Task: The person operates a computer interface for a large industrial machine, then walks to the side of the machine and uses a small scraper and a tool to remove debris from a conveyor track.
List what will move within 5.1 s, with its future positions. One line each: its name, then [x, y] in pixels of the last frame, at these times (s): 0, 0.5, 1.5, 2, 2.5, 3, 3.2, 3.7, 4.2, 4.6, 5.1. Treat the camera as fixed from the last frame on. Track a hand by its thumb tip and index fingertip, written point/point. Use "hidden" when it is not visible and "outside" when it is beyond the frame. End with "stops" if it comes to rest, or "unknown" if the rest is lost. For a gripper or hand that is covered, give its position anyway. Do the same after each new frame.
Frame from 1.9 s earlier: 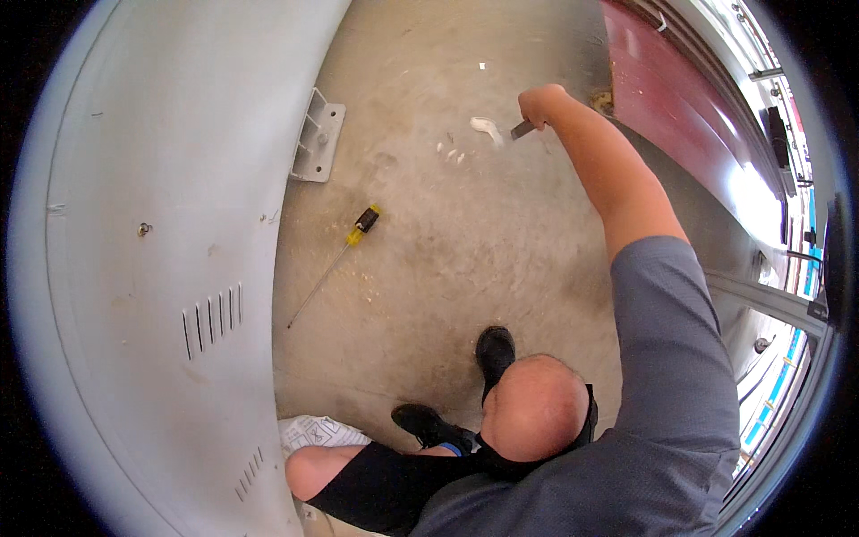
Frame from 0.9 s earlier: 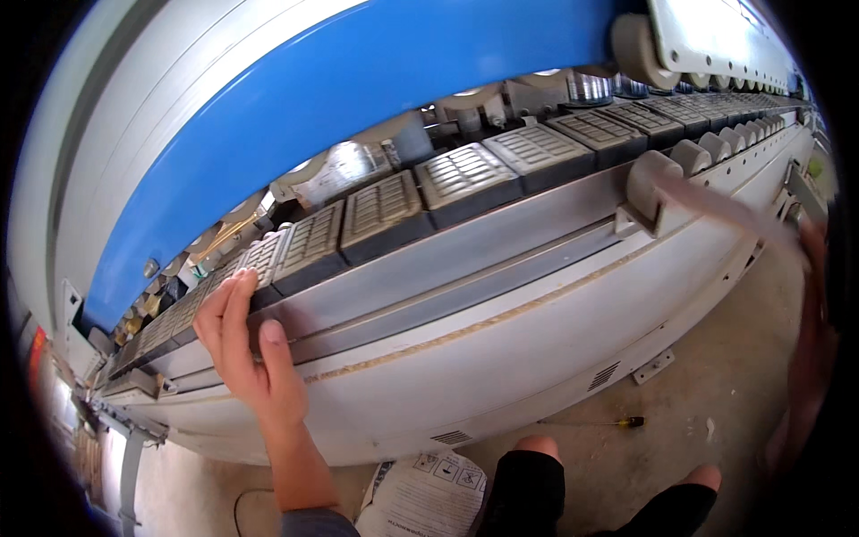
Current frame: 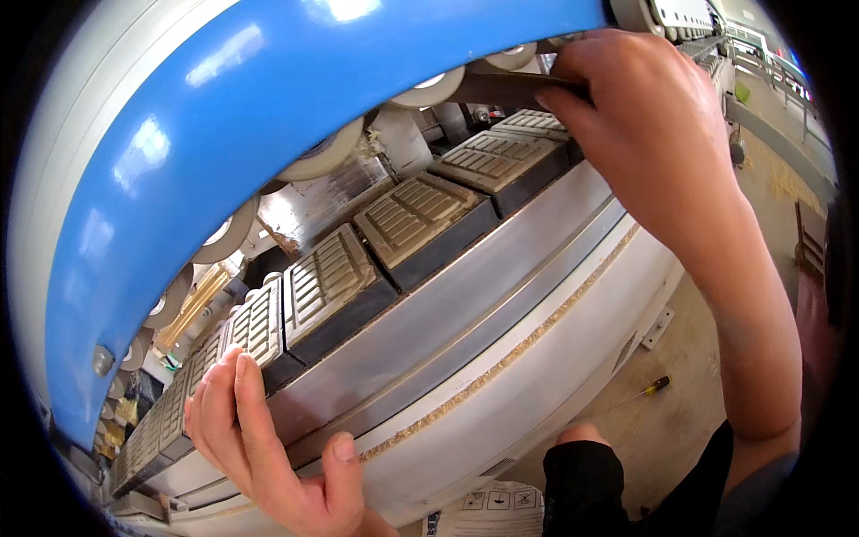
flat brown scraper strip: [526, 90] [522, 92] [533, 91] [538, 89] [545, 87] [546, 86] [546, 86] [549, 90] [548, 92] stops
left hand: [350, 432]/[235, 359] [356, 434]/[248, 360] [370, 436]/[255, 360] [356, 443]/[244, 368] [384, 444]/[254, 361] [391, 445]/[257, 360] unknown
right hand: [560, 88]/[575, 78] [549, 90]/[563, 86] [564, 93]/[574, 78] [571, 90]/[580, 75] [579, 86]/[589, 73] [582, 89]/[593, 77] [582, 86]/[593, 76] [587, 87]/[596, 77] [589, 92]/[597, 80] stops

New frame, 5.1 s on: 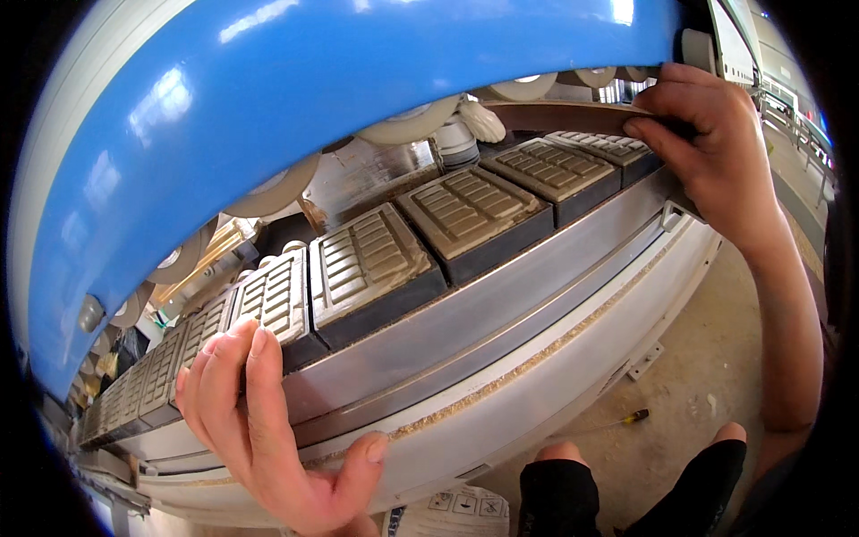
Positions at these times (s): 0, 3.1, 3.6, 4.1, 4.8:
flat brown scraper strip: [599, 118] [712, 435] [722, 434] [732, 387] [669, 156]
right hand: [647, 126]/[655, 111] [703, 453]/[716, 434] [716, 449]/[728, 431] [732, 406]/[735, 390] [752, 189]/[727, 137]

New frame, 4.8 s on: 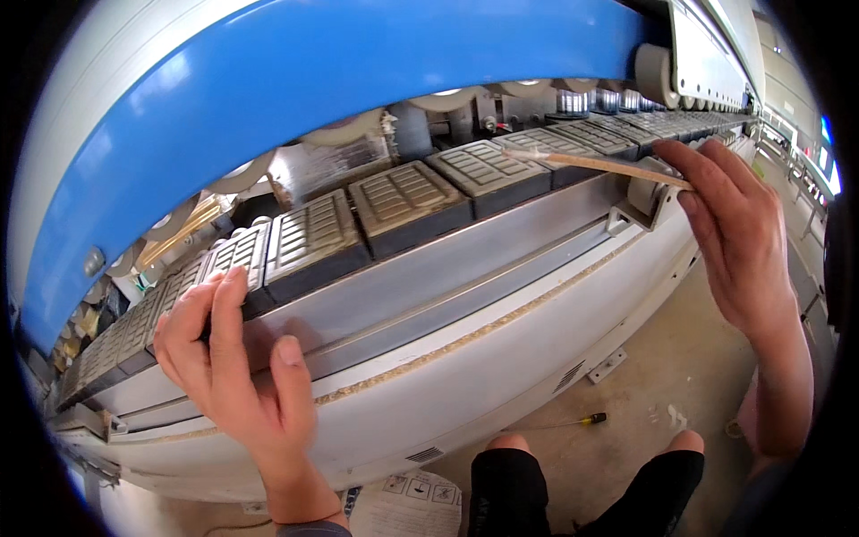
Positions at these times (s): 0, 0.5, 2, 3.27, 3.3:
flat brown scraper strip: [611, 166] [555, 128] [525, 109] stops
left hand: [287, 335]/[234, 274] [288, 363]/[230, 287] [308, 375]/[241, 294] [337, 398]/[226, 295] [337, 396]/[226, 295]
right hand: [699, 204]/[674, 151] [626, 167]/[623, 141] [547, 117]/[578, 119] [562, 121]/[583, 119] [563, 121]/[584, 119]

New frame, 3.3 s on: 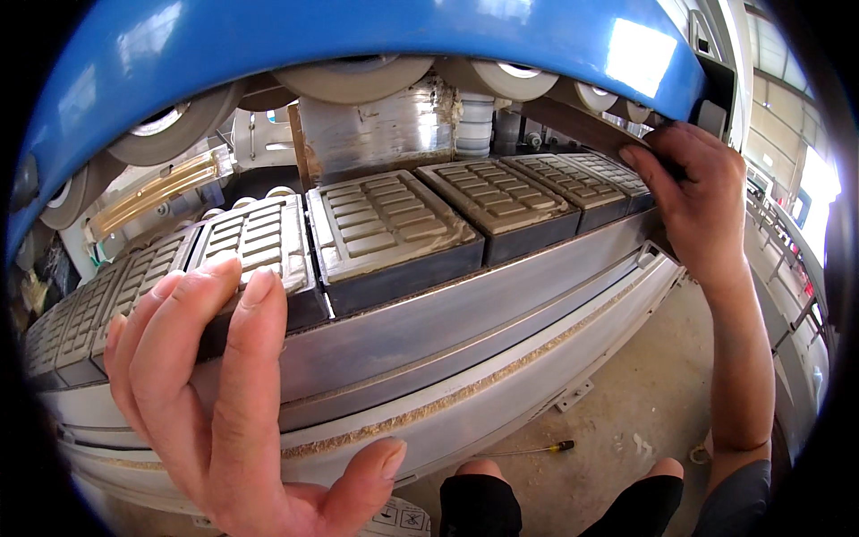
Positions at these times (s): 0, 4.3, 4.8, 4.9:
flat brown scraper strip: [601, 134] [664, 464] stops
right hand: [633, 152]/[648, 154] [666, 467]/[664, 466] [665, 458]/[665, 456] [664, 461]/[663, 459]

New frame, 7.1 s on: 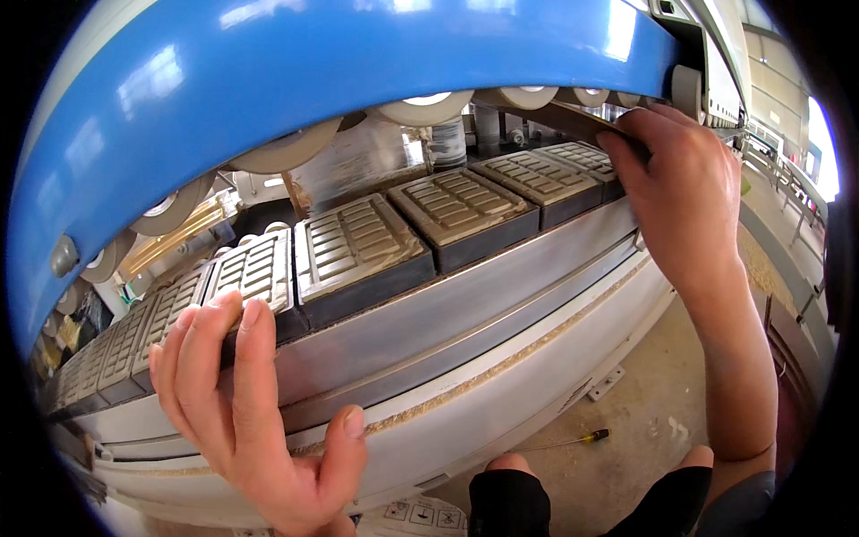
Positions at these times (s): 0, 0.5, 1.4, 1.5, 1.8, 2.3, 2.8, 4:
left hand: [348, 407]/[242, 308] [356, 405]/[249, 306] [367, 421]/[224, 318] [369, 423]/[226, 317] [374, 416]/[265, 310] [379, 419]/[266, 309] [385, 420]/[265, 307] [385, 421]/[266, 308]
right hand: [617, 138]/[632, 141] [605, 131]/[616, 133] [619, 134]/[635, 134] [618, 133]/[634, 133] [620, 135]/[634, 131] [617, 139]/[629, 136] [619, 140]/[630, 138] [624, 146]/[635, 142]

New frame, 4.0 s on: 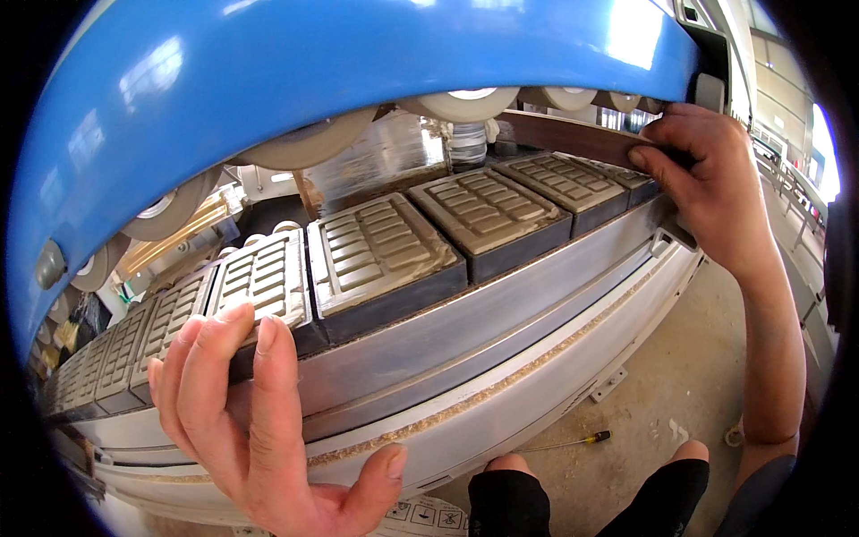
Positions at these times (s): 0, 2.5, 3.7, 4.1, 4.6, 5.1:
flat brown scraper strip: [591, 141] [665, 470] [695, 444] [690, 464] [674, 460] [743, 229]
right hand: [647, 152]/[657, 149] [654, 480]/[665, 473] [699, 449]/[698, 444] [687, 473]/[693, 459] [675, 471]/[681, 457] [782, 273]/[779, 248]

